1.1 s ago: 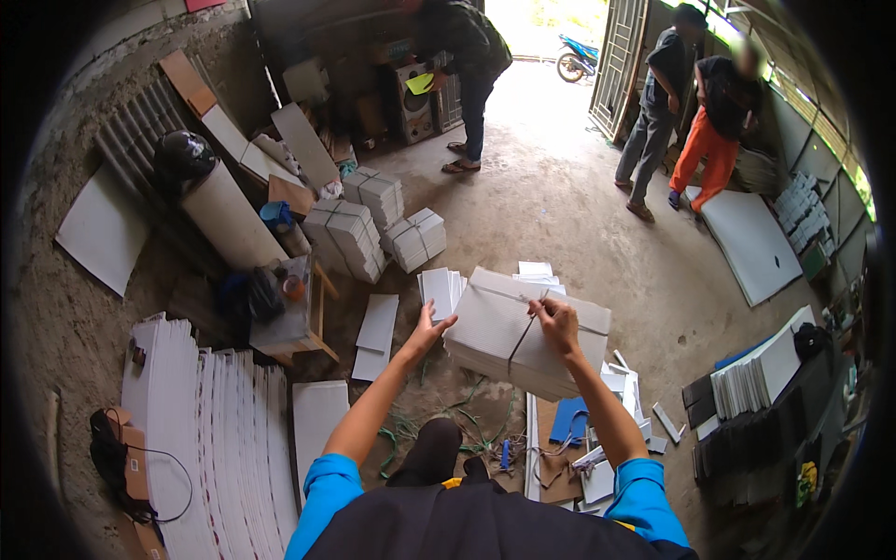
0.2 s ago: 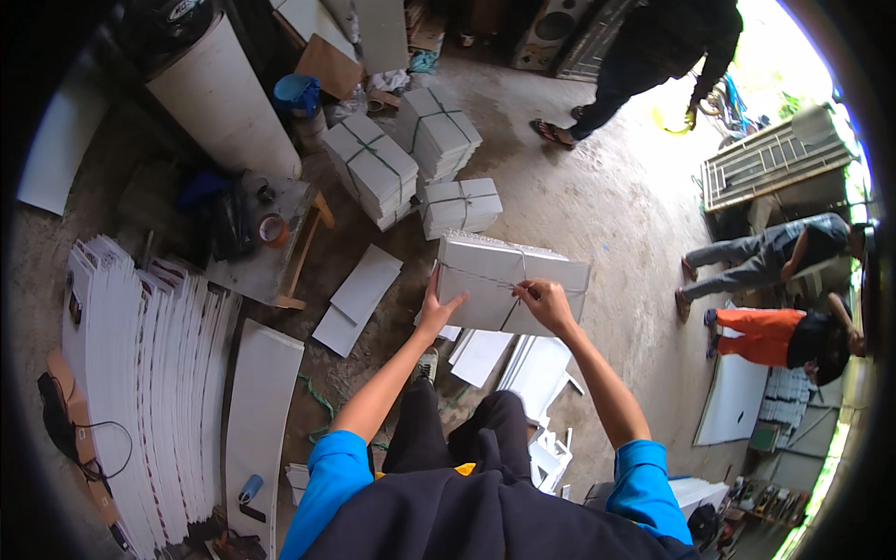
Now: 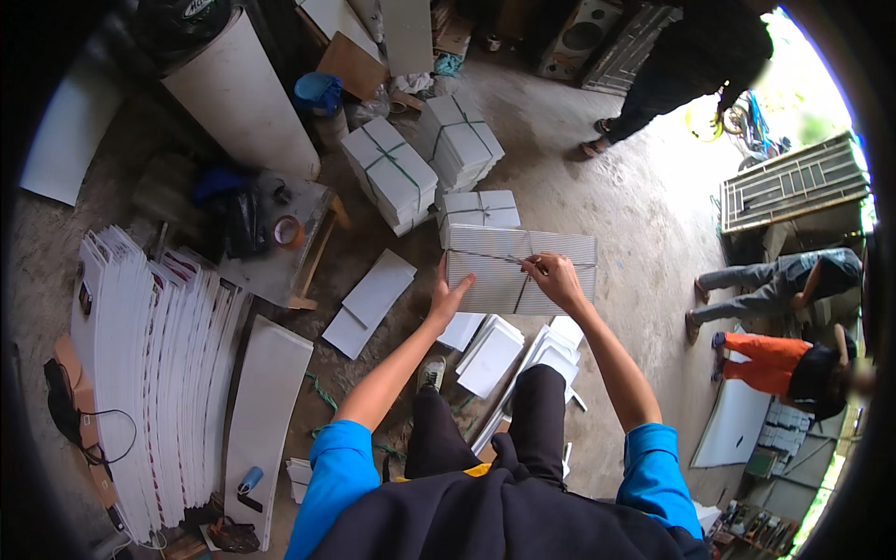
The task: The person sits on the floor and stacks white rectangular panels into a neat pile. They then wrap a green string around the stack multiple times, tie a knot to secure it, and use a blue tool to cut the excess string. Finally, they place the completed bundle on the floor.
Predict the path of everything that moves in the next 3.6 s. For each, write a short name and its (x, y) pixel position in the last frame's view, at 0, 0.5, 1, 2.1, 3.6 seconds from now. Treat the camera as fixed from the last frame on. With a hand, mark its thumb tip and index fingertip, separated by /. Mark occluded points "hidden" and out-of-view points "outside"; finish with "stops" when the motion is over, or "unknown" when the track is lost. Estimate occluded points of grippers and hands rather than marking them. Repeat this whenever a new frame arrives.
tied bundle of white panels: (521, 272) (533, 208) (521, 184) (499, 177) (516, 175)
left hand: (474, 276)/(451, 254) (487, 224)/(459, 220) (479, 205)/(460, 210) (475, 200)/(449, 201) (519, 190)/(494, 173)
right hand: (527, 265)/(527, 268) (532, 205)/(532, 208) (516, 187)/(515, 188) (517, 171)/(526, 157) (593, 186)/(597, 182)

